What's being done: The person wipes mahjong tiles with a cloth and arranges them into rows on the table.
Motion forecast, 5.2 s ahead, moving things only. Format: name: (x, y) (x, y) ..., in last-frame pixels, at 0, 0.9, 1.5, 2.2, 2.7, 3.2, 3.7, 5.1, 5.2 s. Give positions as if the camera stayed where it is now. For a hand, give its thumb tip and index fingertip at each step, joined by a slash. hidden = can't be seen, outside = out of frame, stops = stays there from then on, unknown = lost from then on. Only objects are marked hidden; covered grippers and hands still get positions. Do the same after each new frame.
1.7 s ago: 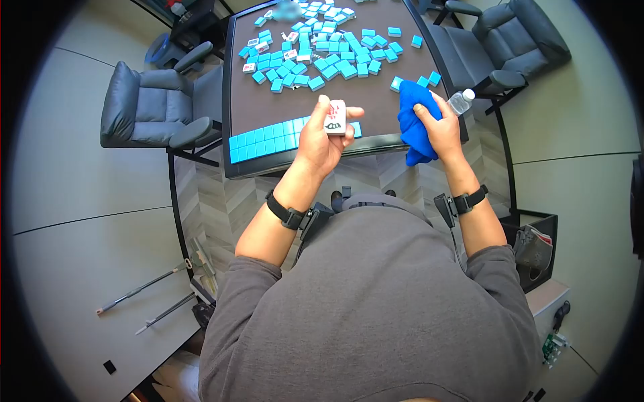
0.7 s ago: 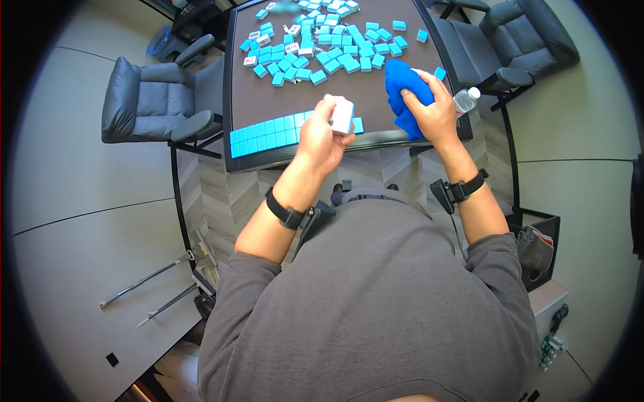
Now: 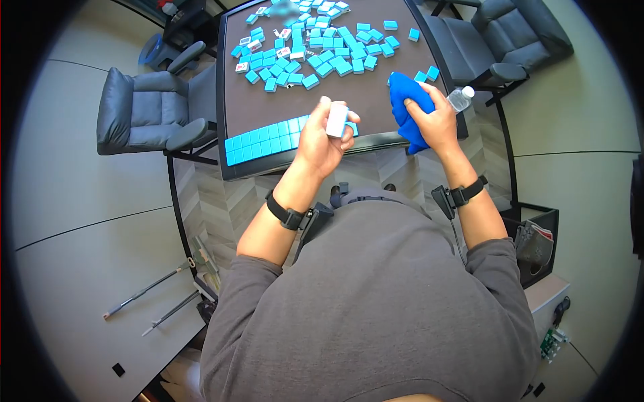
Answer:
blue cloth: (409, 109) (363, 101) (351, 123) (385, 122) (382, 117) (379, 93) (355, 119) (361, 121) (337, 130)
turquoise and white mahjong tile: (337, 120) (343, 125) (333, 124) (322, 123) (326, 120) (351, 125) hidden (320, 123) (328, 129)
left hand: (324, 98)/(343, 104) (326, 102)/(345, 106) (325, 105)/(345, 104) (307, 102)/(329, 106) (308, 104)/(328, 120) (338, 107)/(362, 114) (326, 104)/(343, 109) (300, 109)/(319, 117) (303, 109)/(322, 108)
right hand: (406, 101)/(416, 85) (369, 109)/(371, 84) (361, 135)/(359, 106) (386, 118)/(390, 99) (384, 114)/(388, 93) (384, 96)/(389, 77) (364, 129)/(364, 100) (364, 126)/(369, 95) (348, 144)/(347, 112)

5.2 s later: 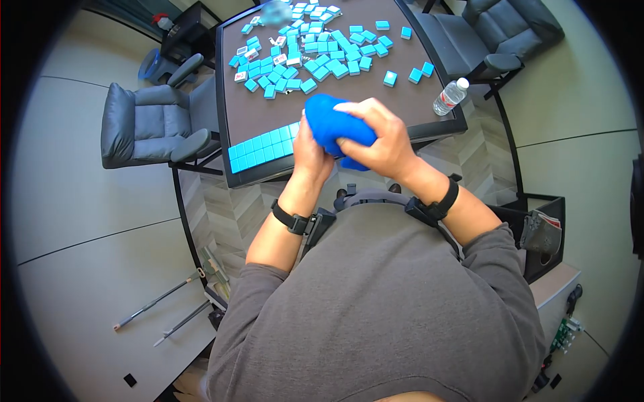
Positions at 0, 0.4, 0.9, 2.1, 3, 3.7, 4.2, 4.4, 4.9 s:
blue cloth: (333, 126) (380, 109) (396, 132) (381, 123) (337, 125) (331, 121) (415, 127) (426, 135) (451, 142)
turquoise and white mahjong tile: (326, 127) (362, 152) (321, 131) (317, 133) hidden hidden (296, 132) (298, 132) (307, 137)
left hand: (300, 110)/(319, 108) (348, 128)/(360, 133) (311, 126)/(323, 126) (306, 116)/(322, 121) (322, 110)/(335, 110) (319, 108)/(332, 111) (286, 118)/(291, 120) (300, 120)/(295, 122) (318, 137)/(306, 131)
right hand: (346, 139)/(342, 107) (381, 107)/(388, 91) (397, 124)/(403, 110) (381, 119)/(386, 97) (347, 138)/(342, 109) (342, 133)/(335, 105) (416, 116)/(422, 104) (428, 126)/(434, 115) (453, 135)/(456, 123)

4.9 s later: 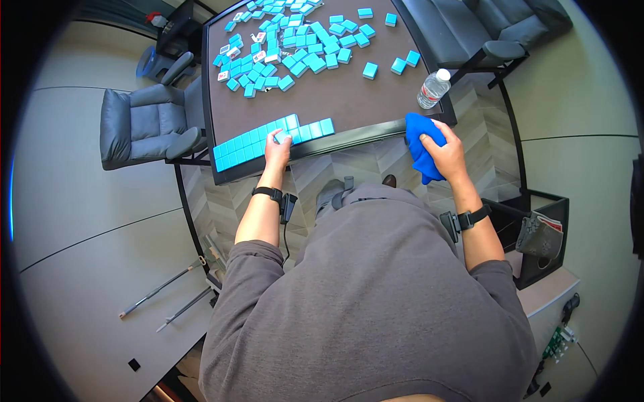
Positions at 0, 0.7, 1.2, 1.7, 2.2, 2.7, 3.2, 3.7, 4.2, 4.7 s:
blue cloth: (423, 144) (427, 154) (413, 148) (435, 152) (443, 159) (437, 148) (351, 107) (269, 141) (311, 117) (262, 137)
turquoise and white mahjong tile: (282, 137) (305, 114) stops
turquoise and white mahjong tile: (370, 70) (370, 70) (370, 70) (370, 70) (375, 71) (348, 105) (322, 126) (302, 138) (283, 149) (284, 151)
left hand: (291, 137)/(281, 131) (306, 109)/(304, 103) (309, 131)/(302, 109) (319, 129)/(310, 112) (381, 80)/(378, 55) (342, 93)/(354, 95) (304, 114)/(323, 110) (278, 124)/(298, 121) (264, 141)/(276, 136) (265, 144)/(276, 136)
right hand: (424, 136)/(430, 122) (430, 148)/(440, 136) (416, 141)/(424, 128) (440, 141)/(446, 134) (449, 155)/(457, 146) (442, 138)/(445, 130) (353, 105)/(348, 79) (277, 165)/(265, 131) (312, 125)/(314, 98) (270, 147)/(261, 119)

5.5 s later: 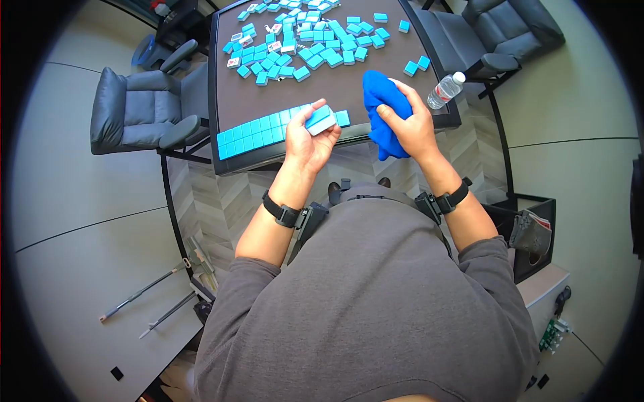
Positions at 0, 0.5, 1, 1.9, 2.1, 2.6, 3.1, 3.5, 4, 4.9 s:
blue cloth: (384, 111) (364, 96) (345, 104) (380, 112) (363, 110) (373, 94) (371, 87) (384, 106) (372, 104) (328, 104)
turquoise and white mahjong tile: (320, 121) (332, 136) (327, 127) (324, 123) (325, 122) (341, 126) (343, 127) (325, 122) (324, 116) (322, 115)
left hand: (309, 107)/(322, 104) (323, 113)/(332, 115) (315, 104)/(329, 108) (311, 103)/(328, 100) (311, 105)/(327, 101) (330, 104)/(343, 103) (332, 110)/(347, 106) (314, 105)/(328, 101) (309, 103)/(328, 95) (312, 98)/(331, 90)
right hand: (381, 107)/(393, 82) (368, 100)/(371, 76) (352, 123)/(351, 91) (382, 113)/(386, 85) (368, 121)/(368, 88) (376, 99)/(378, 73) (377, 95)/(378, 71) (385, 104)/(390, 79) (375, 106)/(378, 78) (343, 126)/(333, 93)

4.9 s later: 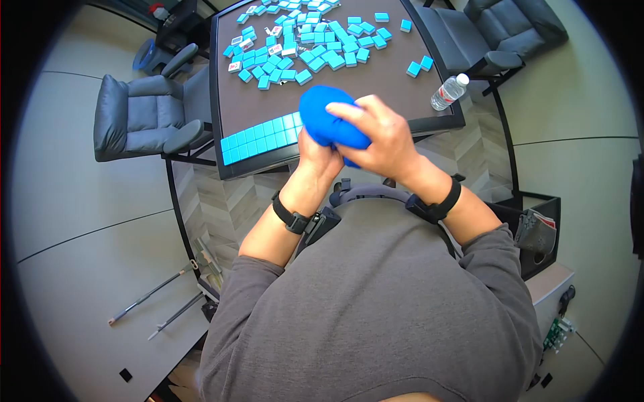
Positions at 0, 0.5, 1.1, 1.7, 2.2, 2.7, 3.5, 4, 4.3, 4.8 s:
blue cloth: (329, 118) (398, 116) (387, 121) (383, 109) (381, 100) (382, 126) (387, 111) (394, 111) (387, 119) (360, 120)
turquoise and white mahjong tile: (324, 125) (322, 125) (327, 127) (341, 139) (355, 151) (327, 137) (330, 124) (324, 127) (323, 126) (330, 124)
left hand: (314, 108)/(332, 99) (304, 108)/(320, 107) (308, 107)/(333, 111) (328, 113)/(349, 126) (343, 117)/(367, 138) (315, 118)/(332, 113) (313, 104)/(333, 109) (301, 112)/(326, 114) (302, 111)/(336, 109) (311, 111)/(340, 105)
right hand: (345, 139)/(333, 108) (400, 115)/(405, 90) (390, 120)/(394, 92) (387, 111)/(387, 83) (388, 107)/(388, 84) (388, 128)/(387, 102) (388, 111)/(392, 84) (396, 110)/(401, 86) (389, 117)/(393, 92) (369, 134)/(364, 102)

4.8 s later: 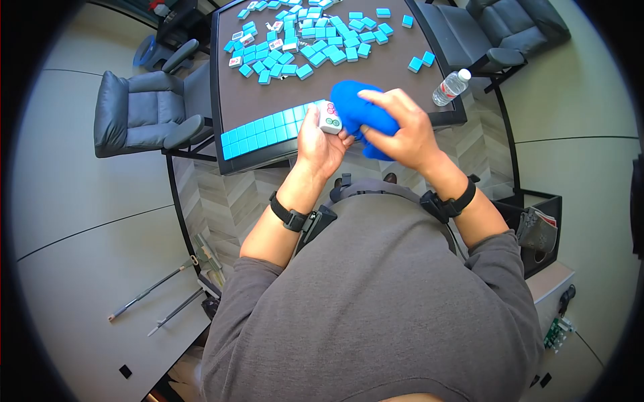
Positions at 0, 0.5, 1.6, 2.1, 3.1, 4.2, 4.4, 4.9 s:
blue cloth: (360, 113) (379, 101) (376, 116) (327, 137) (377, 93) (454, 145) stops
turquoise and white mahjong tile: (330, 118) (327, 113) (330, 119) (335, 125) (345, 139) (321, 129) (319, 107) (335, 96)
left hand: (312, 105)/(341, 98) (310, 101)/(332, 96) (317, 106)/(332, 106) (303, 106)/(319, 101) (333, 115)/(345, 115) (318, 114)/(319, 118) (327, 104)/(319, 108) (340, 95)/(333, 84)
right hand: (370, 127)/(365, 94) (383, 104)/(384, 78) (382, 125)/(380, 92) (346, 157)/(328, 122) (383, 97)/(381, 78) (455, 134)/(457, 123) (462, 138)/(465, 127) (459, 140)/(465, 128)

